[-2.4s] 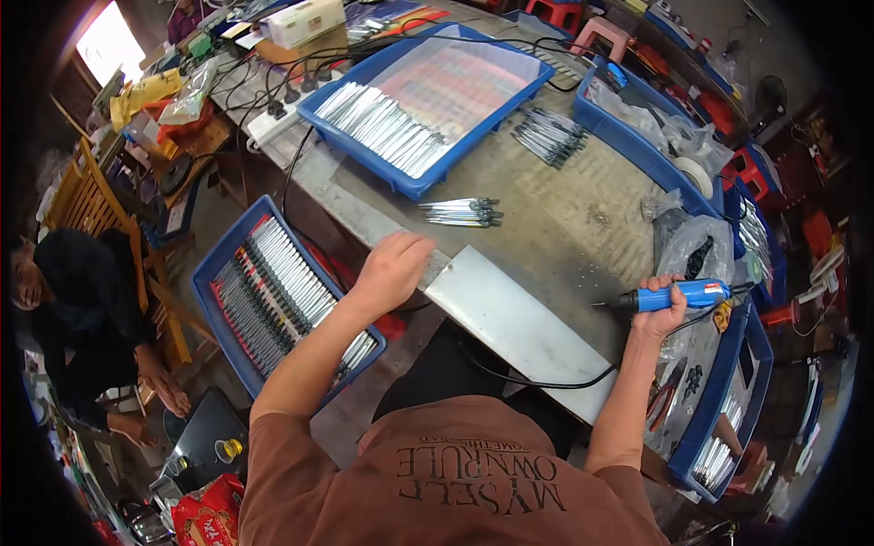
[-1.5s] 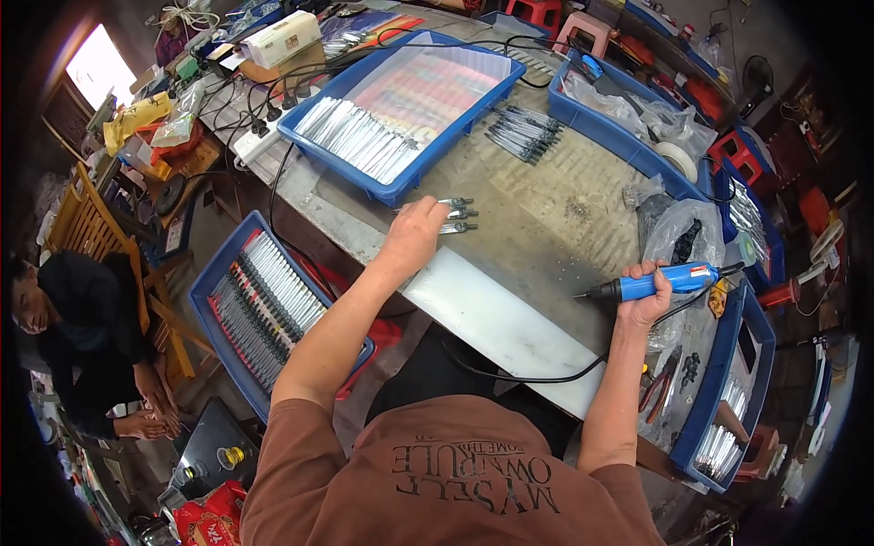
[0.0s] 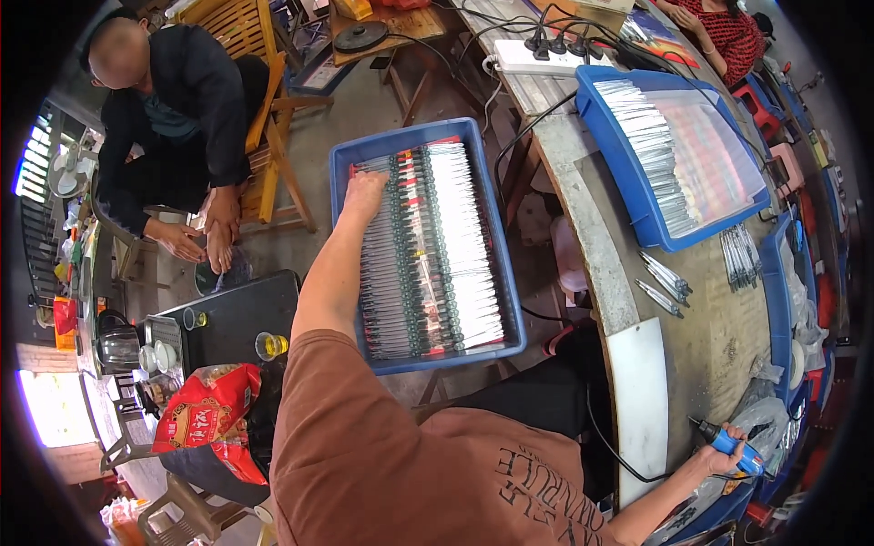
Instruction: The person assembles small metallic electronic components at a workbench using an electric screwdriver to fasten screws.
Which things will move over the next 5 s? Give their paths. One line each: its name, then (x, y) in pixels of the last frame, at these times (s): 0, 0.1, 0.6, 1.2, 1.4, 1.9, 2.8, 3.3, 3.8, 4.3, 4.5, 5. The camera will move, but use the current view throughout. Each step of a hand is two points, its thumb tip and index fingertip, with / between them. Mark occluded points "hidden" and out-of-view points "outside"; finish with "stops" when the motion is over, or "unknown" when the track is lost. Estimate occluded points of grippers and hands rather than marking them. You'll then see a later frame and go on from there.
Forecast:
bunch of silver dark-tipped metal components: (660, 298) (660, 298) (660, 298) (660, 298) (660, 298) (655, 289) (422, 205) (367, 167) (372, 167) (394, 169) (394, 169) hidden
left hand: (380, 183)/(386, 178) (378, 184)/(386, 179) (419, 226)/(429, 213) (559, 278)/(573, 273) (610, 290)/(622, 287) (653, 294)/(657, 287) (430, 216)/(433, 206) (378, 176)/(378, 168) (378, 178)/(384, 172) (453, 210)/(460, 199) (549, 263)/(563, 253) (654, 274)/(662, 271)

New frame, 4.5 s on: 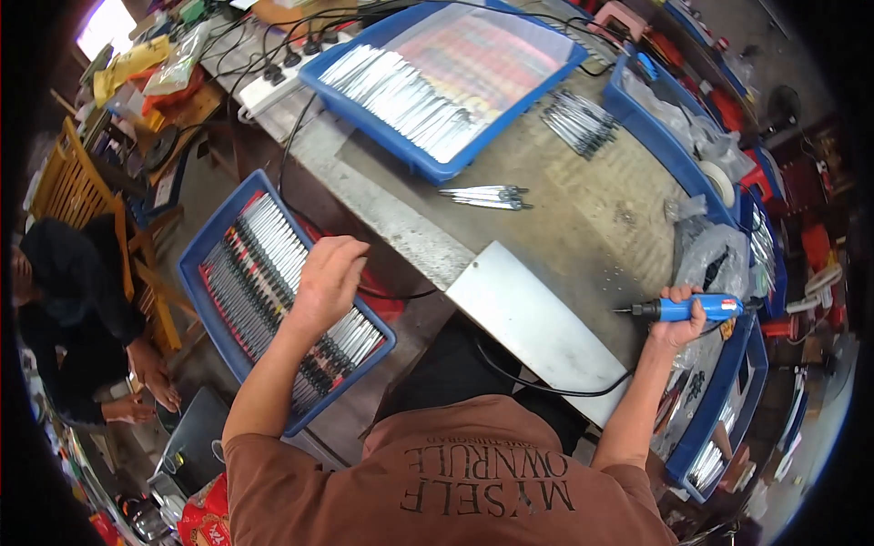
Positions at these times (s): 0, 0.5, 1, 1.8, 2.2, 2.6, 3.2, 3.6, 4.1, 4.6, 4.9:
bunch of silver dark-tipped metal components: (488, 202) (497, 199) (497, 199) (229, 265) (213, 253) (212, 259) (218, 250) hidden hidden hidden hidden
bunch of silver dark-tipped metal components: (486, 197) (486, 197) (486, 197) (486, 197) (486, 197) (486, 197) (486, 197) (499, 199) (494, 208) (461, 227) (306, 255)
left hand: (359, 261)/(361, 246) (480, 201)/(488, 193) (480, 203)/(486, 195) (244, 267)/(243, 258) (224, 259)/(223, 249) (224, 263)/(224, 252) (348, 263)/(352, 250) (494, 211)/(495, 207) (496, 212)/(496, 203) (461, 229)/(466, 220) (321, 256)/(316, 245)

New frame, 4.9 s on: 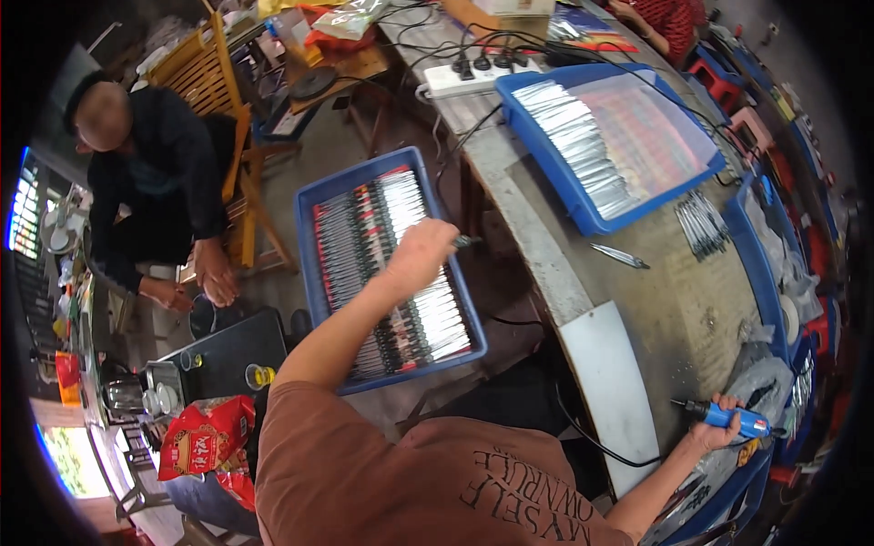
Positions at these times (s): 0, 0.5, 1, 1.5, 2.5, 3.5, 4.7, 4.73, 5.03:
bunch of silver dark-tipped metal components: (442, 242) (329, 195) (328, 195) (328, 201) (338, 203) (338, 203) hidden hidden hidden
silver dark-tipped metal component: (620, 255) (620, 255) (620, 255) (620, 255) (620, 255) (620, 256) (327, 195) stops
left hand: (450, 249)/(451, 236) (338, 208)/(339, 199) (335, 207)/(339, 198) (335, 213)/(338, 203) (366, 211)/(372, 197) (617, 262)/(620, 258) (338, 204)/(340, 199) stops

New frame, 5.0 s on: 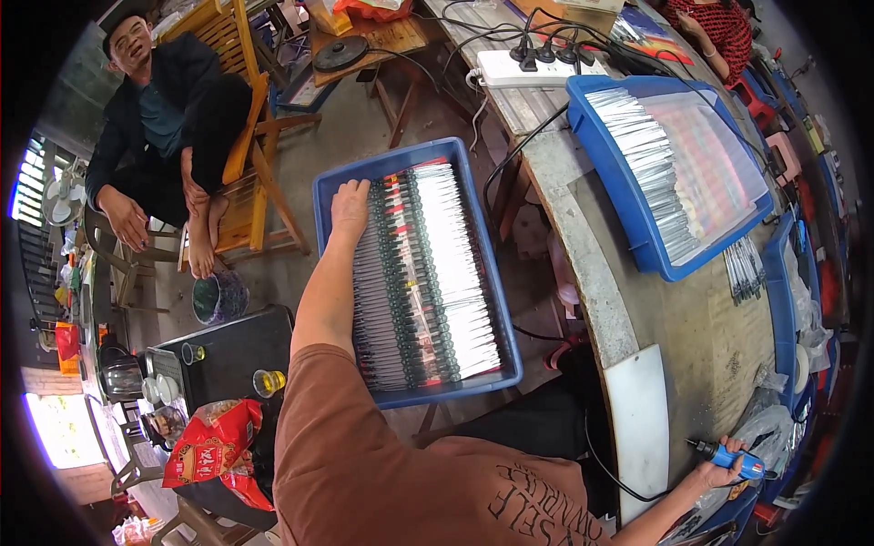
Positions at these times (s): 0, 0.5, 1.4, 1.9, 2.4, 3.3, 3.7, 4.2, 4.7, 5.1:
left hand: (363, 196)/(367, 185) (362, 199)/(368, 184) (423, 266)/(432, 251) (539, 343)/(560, 334) (656, 350)/(677, 348) (715, 358)/(729, 364) (691, 377)/(706, 379) (707, 362)/(721, 365) (692, 364)/(708, 361) (678, 392)/(695, 389)

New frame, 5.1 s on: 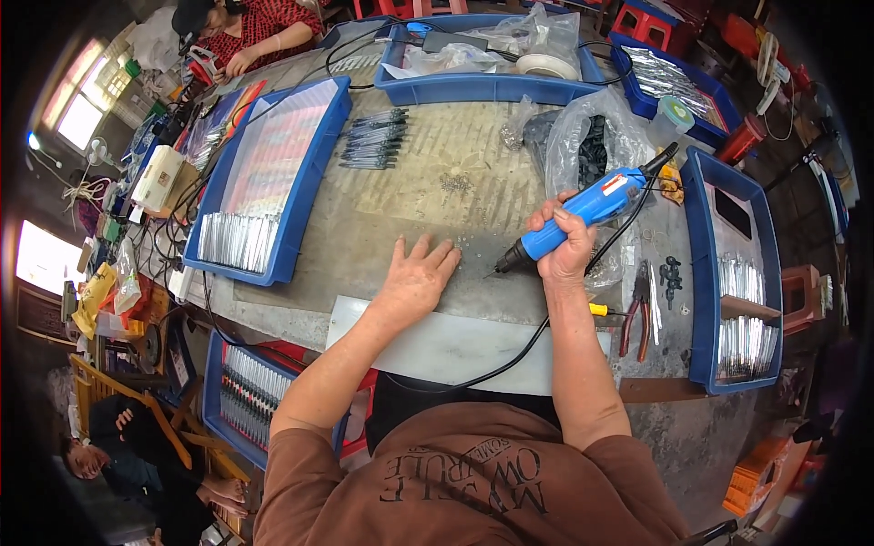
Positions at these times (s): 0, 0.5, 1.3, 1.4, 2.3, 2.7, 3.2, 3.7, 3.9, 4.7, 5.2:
left hand: (435, 275)/(452, 248) (413, 273)/(428, 245) (426, 282)/(450, 255) (428, 287)/(451, 258) (443, 276)/(461, 252) (444, 279)/(462, 255) (401, 270)/(426, 244) (408, 282)/(437, 257) (404, 283)/(430, 256) (366, 214)/(376, 193) (373, 176)/(377, 165)

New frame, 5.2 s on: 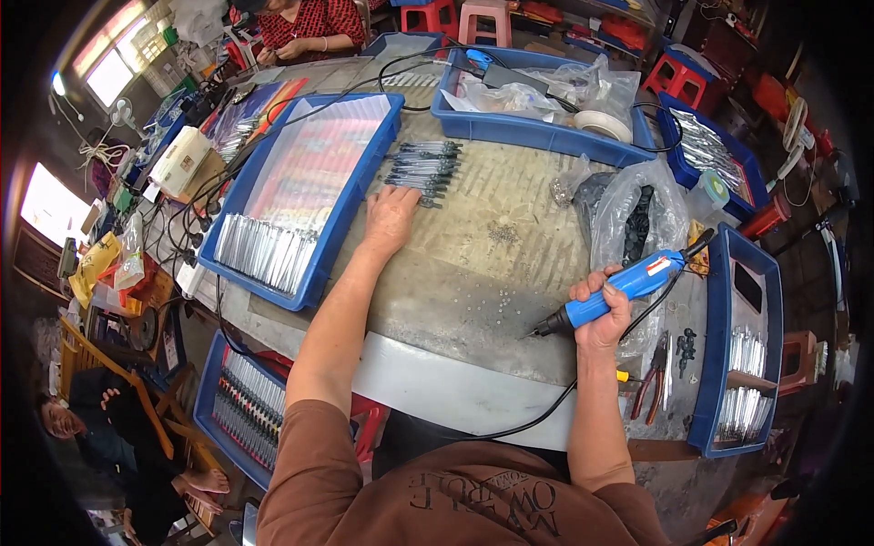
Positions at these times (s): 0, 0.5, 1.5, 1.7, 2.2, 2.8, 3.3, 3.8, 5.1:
blue electric screwdriver: (617, 291) (616, 292) (616, 290) (617, 291) (611, 285) (537, 213) (524, 203) (524, 203) (537, 212)
silver dark-tipped metal component: (408, 201) (418, 243) (445, 273) (446, 273) (448, 272) (450, 276) (449, 276) (450, 275) (444, 291)
left hand: (414, 206)/(420, 195) (422, 249)/(422, 240) (448, 279)/(445, 269) (448, 278)/(444, 270) (452, 276)/(446, 273) (458, 279)/(454, 276) (458, 280)/(456, 276) (458, 280)/(455, 275) (449, 293)/(445, 285)
right hand: (608, 287)/(610, 267) (606, 287)/(609, 266) (606, 286)/(607, 265) (605, 286)/(607, 264) (594, 282)/(599, 258) (497, 218)/(516, 196) (483, 213)/(502, 189) (482, 214)/(500, 189) (480, 233)/(500, 201)

